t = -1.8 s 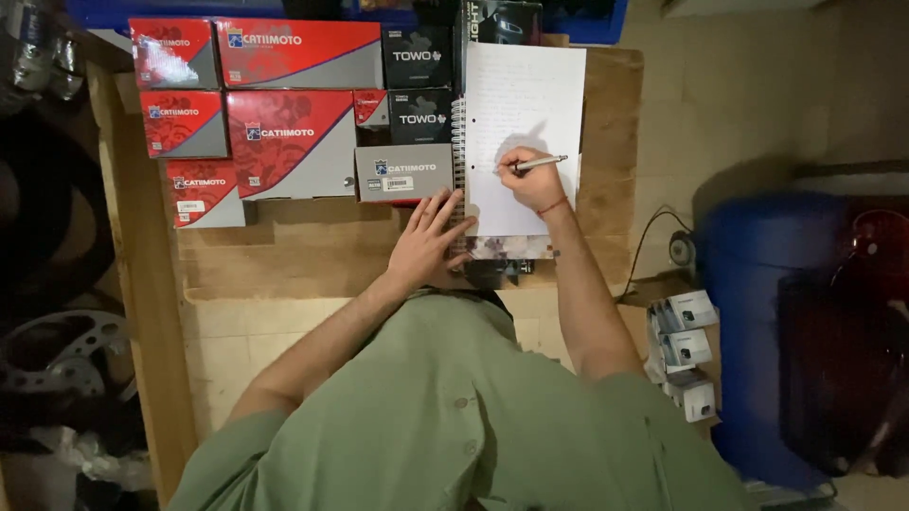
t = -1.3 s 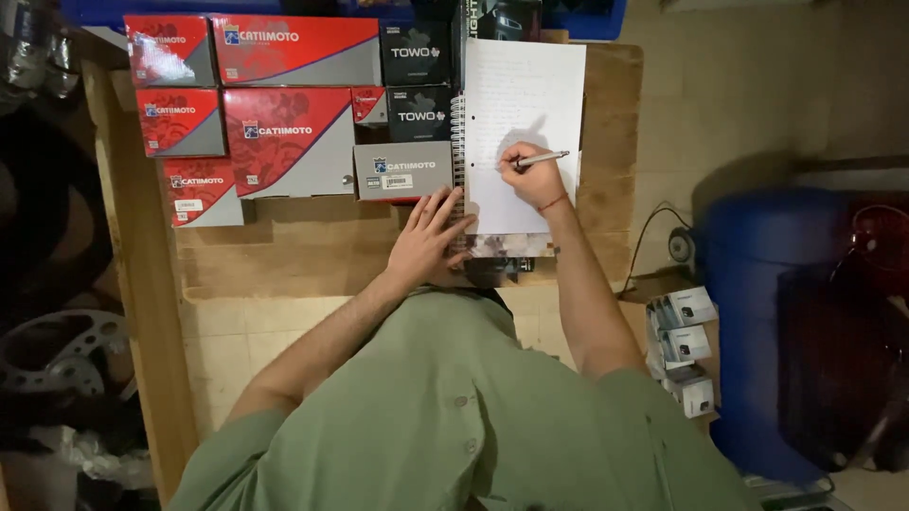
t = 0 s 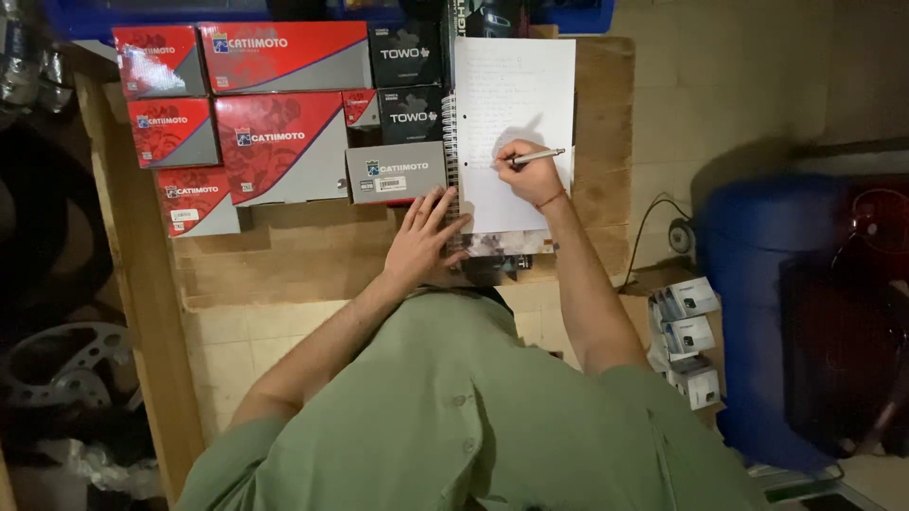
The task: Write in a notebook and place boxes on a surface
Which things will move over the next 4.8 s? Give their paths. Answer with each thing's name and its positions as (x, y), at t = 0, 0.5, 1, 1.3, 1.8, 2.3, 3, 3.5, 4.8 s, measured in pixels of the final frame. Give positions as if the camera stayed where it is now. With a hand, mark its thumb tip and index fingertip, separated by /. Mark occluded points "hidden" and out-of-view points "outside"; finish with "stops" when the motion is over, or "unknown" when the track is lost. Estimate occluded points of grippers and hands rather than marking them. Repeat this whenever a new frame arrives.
silver pen: (534, 156) (535, 154) (538, 155) (536, 156) (539, 157) (542, 147) (450, 174) (484, 171) (569, 236)
red and grey Catiimoto box: (396, 173) (396, 173) (396, 173) (396, 173) (396, 173) (396, 173) (397, 165) (403, 163) (481, 217)
left hand: (467, 254)/(471, 217) (468, 253)/(472, 216) (467, 255)/(473, 216) (466, 255)/(472, 217) (467, 254)/(472, 216) (466, 250)/(471, 216) (378, 220)/(347, 132) (374, 217)/(336, 127) (426, 282)/(383, 151)
right hand: (495, 164)/(496, 159) (496, 163)/(497, 158) (497, 162)/(499, 158) (499, 163)/(500, 160) (498, 163)/(500, 159) (505, 148)/(506, 145) (429, 200)/(428, 135) (434, 200)/(477, 119) (508, 269)/(559, 179)

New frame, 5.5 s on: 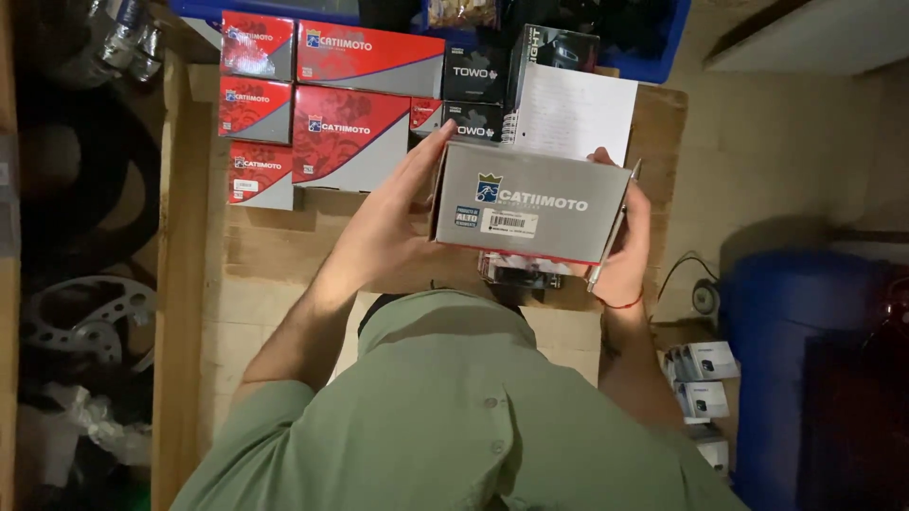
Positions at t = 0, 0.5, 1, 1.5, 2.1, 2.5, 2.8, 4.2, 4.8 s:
silver pen: (614, 234) (604, 231) (575, 211) (573, 191) (594, 194) (587, 193) stops
red and grey Catiimoto box: (528, 204) (523, 200) (499, 182) (448, 160) (452, 171) (448, 165) (443, 163) (449, 173) (449, 173)
left hand: (470, 257)/(454, 125) (469, 257)/(448, 124) (464, 233)/(440, 110) (422, 206)/(398, 122) (432, 204)/(411, 141) (433, 201)/(403, 125) (438, 186)/(415, 114) (482, 260)/(504, 213) (483, 265)/(500, 231)
right hand: (548, 265)/(609, 176) (545, 256)/(602, 174) (518, 234)/(568, 156) (580, 156)/(567, 140) (558, 179)/(556, 173) (550, 183)/(554, 176) (550, 182)/(553, 179) stops

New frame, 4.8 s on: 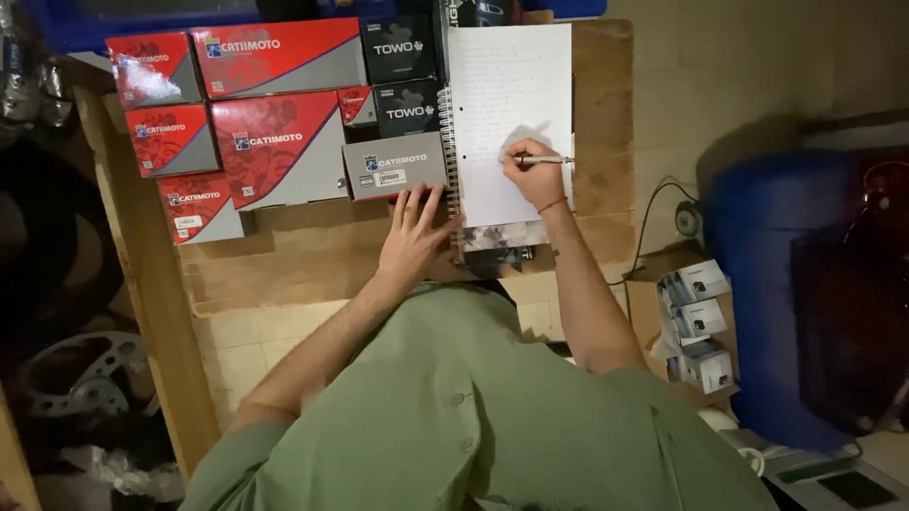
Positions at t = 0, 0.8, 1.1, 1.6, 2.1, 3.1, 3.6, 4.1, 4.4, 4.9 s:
silver pen: (541, 159) (543, 161) (547, 159) (547, 161) (551, 160) (550, 159) (556, 156) (553, 157) (570, 153) (567, 154)
right hand: (502, 161)/(505, 156) (506, 159)/(509, 154) (514, 155)/(515, 151) (510, 159)/(512, 154) (514, 157)/(515, 152) (514, 156)/(516, 153) (522, 151)/(523, 148) (517, 156)/(518, 152) (533, 142)/(534, 141) (523, 153)/(524, 149)

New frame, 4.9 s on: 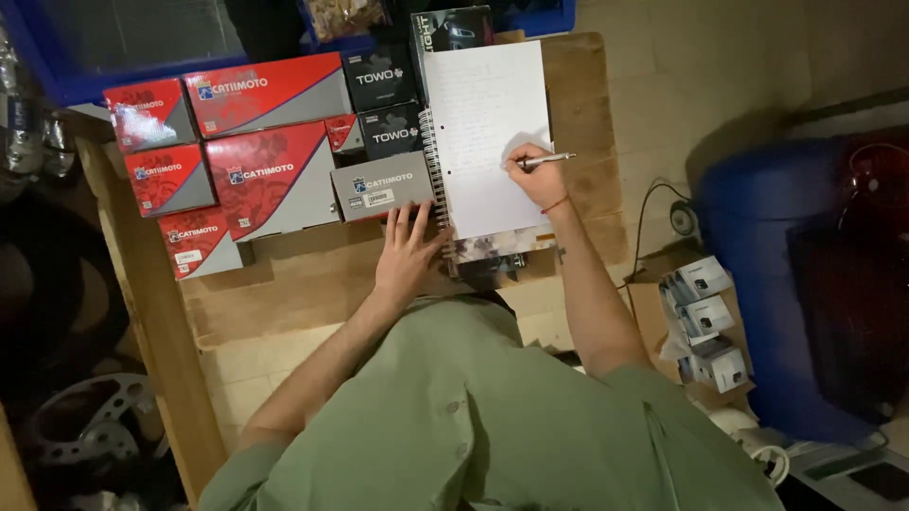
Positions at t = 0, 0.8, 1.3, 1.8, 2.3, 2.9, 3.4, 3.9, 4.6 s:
silver pen: (543, 159) (542, 161) (554, 146) (488, 143) (476, 146) stops
red and grey Catiimoto box: (382, 186) (382, 186) (382, 186) (382, 186) (382, 186) (379, 187) (386, 185) (439, 205) (461, 228)
left hand: (438, 262)/(450, 231) (439, 265)/(452, 232) (437, 265)/(451, 232) (438, 262)/(444, 234) (431, 245)/(429, 231) (343, 227)/(322, 171) (344, 232)/(320, 163) (379, 280)/(350, 176) (397, 294)/(365, 192)
right hand: (505, 164)/(506, 159) (504, 165)/(505, 161) (523, 148)/(519, 139) (490, 167)/(497, 141) (430, 218)/(419, 141) (422, 220)/(404, 151) (419, 211)/(416, 139) (482, 216)/(487, 148) (549, 185)/(526, 152)

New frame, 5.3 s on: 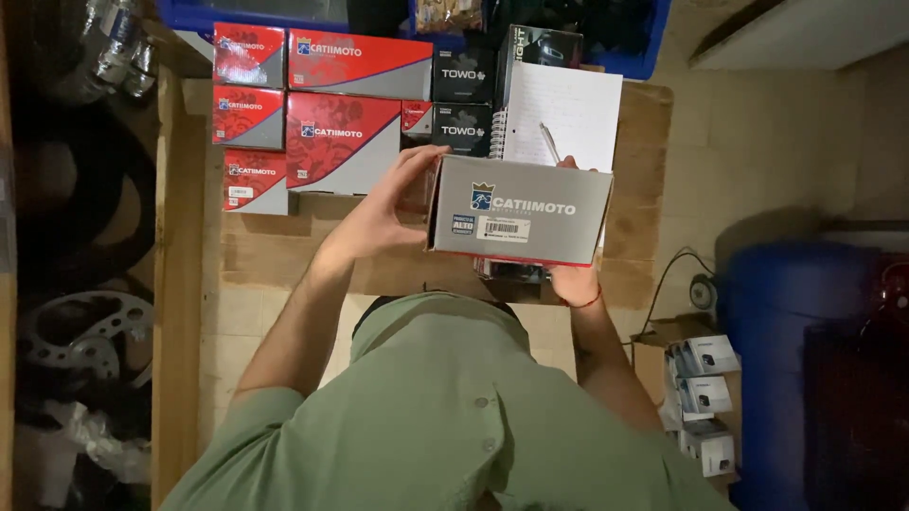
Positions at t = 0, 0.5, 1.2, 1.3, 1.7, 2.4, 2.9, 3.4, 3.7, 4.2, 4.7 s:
red and grey Catiimoto box: (518, 212) (525, 204) (509, 146) (498, 170) (491, 195) (446, 166) (429, 186) (355, 201) (273, 220) (16, 309) outside
left hand: (450, 257)/(449, 152) (460, 250)/(448, 153) (463, 217)/(418, 131) (453, 204)/(426, 140) (456, 193)/(440, 160) (386, 165)/(377, 127) (357, 210)/(346, 158) (287, 256)/(258, 203) (193, 304)/(154, 251) outside outside
right hand: (533, 247)/(580, 182) (548, 227)/(559, 198) (604, 213)/(575, 161) (581, 224)/(562, 156) (582, 214)/(572, 152) (512, 190)/(506, 164) (506, 209)/(491, 176) (433, 209)/(417, 165) (384, 213)/(369, 181) (188, 272)/(145, 248) outside

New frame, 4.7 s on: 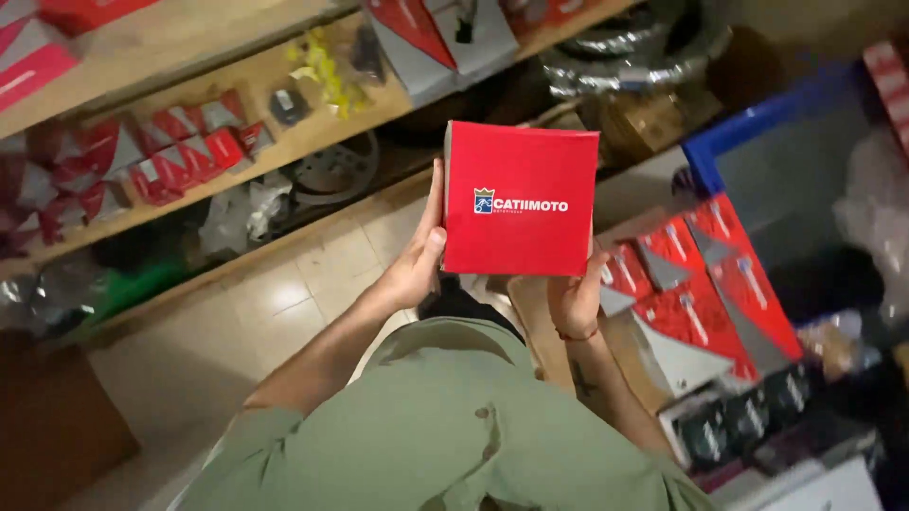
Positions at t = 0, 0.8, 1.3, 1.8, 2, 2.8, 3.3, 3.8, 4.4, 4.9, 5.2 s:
red and grey Catiimoto box: (520, 199) (324, 20) outside outside outside outside outside outside outside outside outside
left hand: (442, 226)/(444, 165) (224, 57)/outside outside outside outside outside outside outside outside outside outside
right hand: (604, 254)/(584, 210) (410, 86)/(421, 36) (356, 12)/outside outside outside outside outside outside outside outside outside

